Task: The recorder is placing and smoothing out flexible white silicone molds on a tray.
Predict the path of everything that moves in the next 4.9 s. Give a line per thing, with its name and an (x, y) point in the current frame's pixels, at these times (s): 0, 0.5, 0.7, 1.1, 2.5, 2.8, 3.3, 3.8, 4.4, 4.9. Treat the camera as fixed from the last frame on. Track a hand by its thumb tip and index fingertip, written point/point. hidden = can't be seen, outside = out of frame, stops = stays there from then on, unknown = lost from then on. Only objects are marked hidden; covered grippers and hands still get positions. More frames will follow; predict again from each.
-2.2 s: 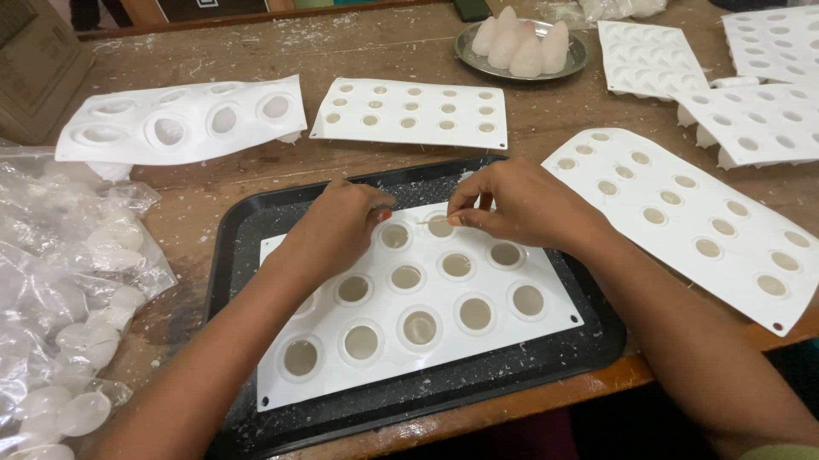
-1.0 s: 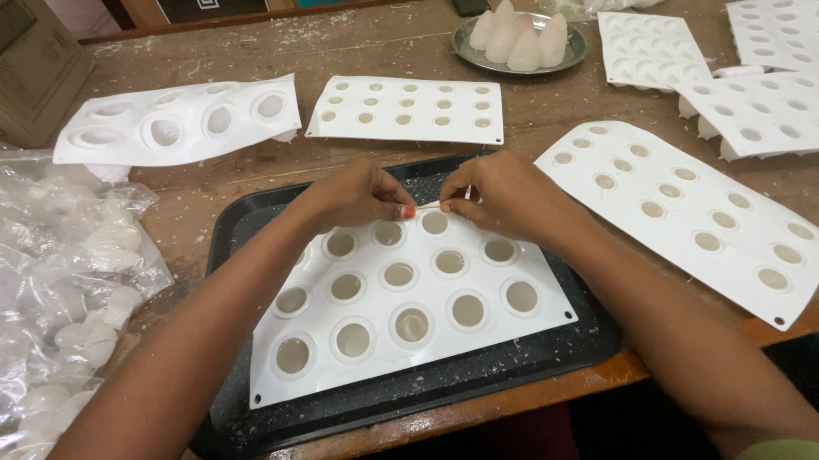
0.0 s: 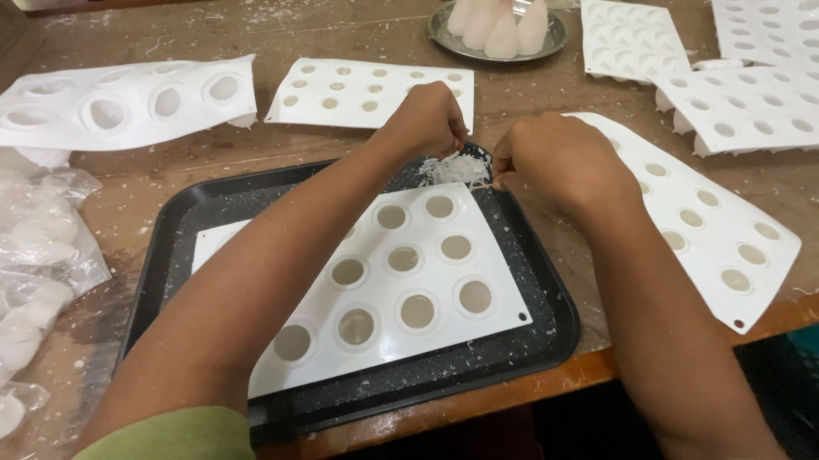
wooden toothpick: (481, 187) (480, 186) (480, 185) (451, 184) (312, 261) (315, 269) (304, 272) (315, 287) (286, 306) (277, 289)
left hand: (454, 146)/(461, 139) (446, 149)/(455, 140) (452, 158)/(456, 134) (421, 154)/(435, 134) (293, 331)/(291, 239) (290, 339)/(292, 246) (288, 340)/(290, 255) (289, 339)/(286, 260) (251, 352)/(274, 245) (244, 262)/(252, 225)
right hand: (511, 186)/(509, 181) (516, 183)/(504, 181) (509, 184)/(501, 183) (477, 188)/(484, 188) (338, 255)/(318, 245) (347, 261)/(320, 253) (333, 262)/(314, 256) (338, 278)/(320, 271) (336, 303)/(296, 298) (319, 295)/(289, 276)

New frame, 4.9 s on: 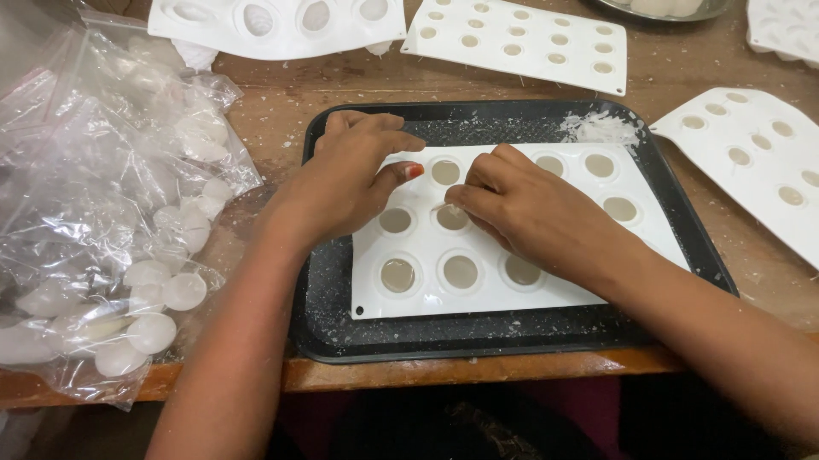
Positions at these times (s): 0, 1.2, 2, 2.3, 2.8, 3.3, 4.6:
wooden toothpick: (439, 207) (487, 203) (552, 145) (639, 117) (650, 109) (622, 119) (678, 73)
left hand: (410, 177)/(416, 143) (469, 234)/(468, 199) (491, 197)/(483, 188) (577, 136)/(562, 133) (589, 106)/(595, 99) (528, 170)/(545, 157) (543, 155)/(535, 153)
right hand: (478, 218)/(452, 197) (524, 193)/(496, 192) (581, 138)/(564, 134) (671, 120)/(651, 112) (691, 111)/(668, 100) (649, 116)/(640, 110) (719, 78)/(714, 66)

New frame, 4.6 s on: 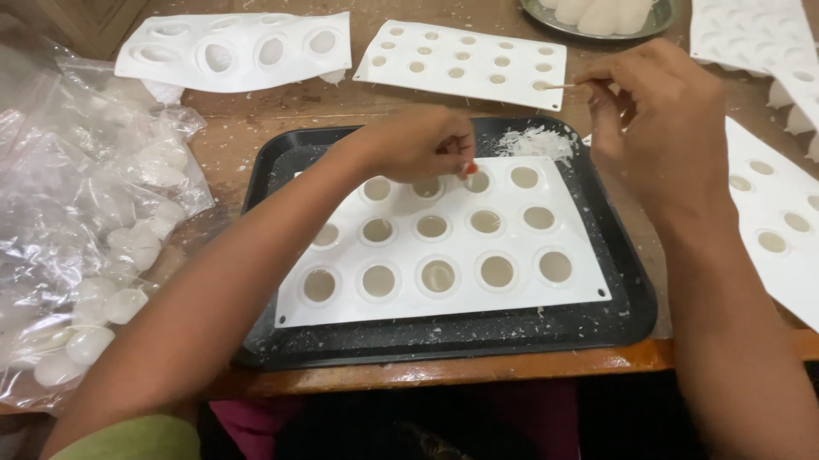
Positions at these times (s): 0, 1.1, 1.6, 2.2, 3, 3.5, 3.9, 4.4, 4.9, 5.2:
wooden toothpick: (558, 87) (545, 124) (490, 190) (444, 182) (459, 197) (472, 204) (457, 214) (480, 205) (466, 209) (444, 197)
left hand: (465, 168)/(459, 166) (476, 118)/(486, 117) (357, 178)/(358, 167) (330, 189)/(334, 175) (334, 186)/(338, 174) stops
right hand: (594, 90)/(585, 80) (566, 124)/(560, 112) (511, 188)/(505, 180) (474, 189)/(460, 175) (486, 191)/(465, 183) (507, 199)/(482, 192) (491, 206)/(469, 203) (517, 204)/(494, 194) (479, 204)/(462, 194) (467, 208)/(454, 191)

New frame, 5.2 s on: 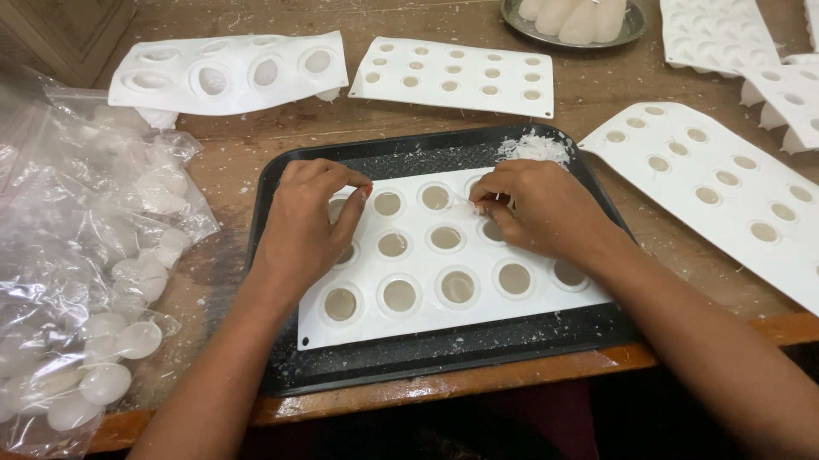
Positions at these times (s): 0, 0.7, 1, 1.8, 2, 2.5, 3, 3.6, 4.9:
wooden toothpick: (466, 203) (471, 215) (463, 197) (471, 197) (474, 197) (479, 197) (432, 218) hidden (542, 83)
left hand: (362, 196)/(366, 183) (465, 228)/(472, 191) (446, 213)/(448, 194) (511, 111)/(500, 109) (549, 120)/(542, 120) (437, 146)/(439, 140) (362, 195)/(363, 180) (394, 223)/(386, 194) (519, 135)/(513, 130)
right hand: (489, 212)/(475, 196) (486, 212)/(476, 208) (490, 202)/(483, 191) (510, 200)/(499, 195) (525, 203)/(511, 198) (503, 201)/(496, 192) (451, 220)/(441, 212) (426, 219)/(424, 211) (557, 90)/(561, 82)

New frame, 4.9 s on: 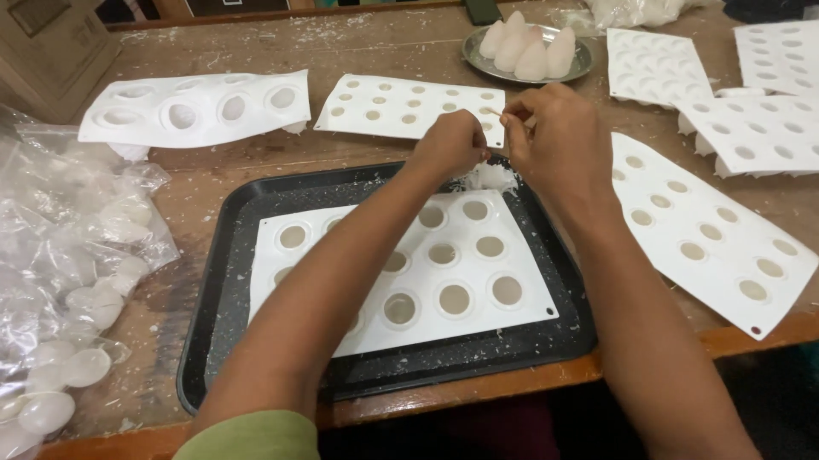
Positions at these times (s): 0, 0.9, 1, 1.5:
wooden toothpick: (494, 112) (428, 235) (423, 233) (413, 245)
left hand: (484, 159)/(478, 154) (305, 213)/(307, 203) (303, 213)/(304, 205) (298, 218)/(302, 209)
right hand: (508, 118)/(512, 112) (452, 217)/(432, 215) (448, 216)/(428, 216) (435, 230)/(420, 230)

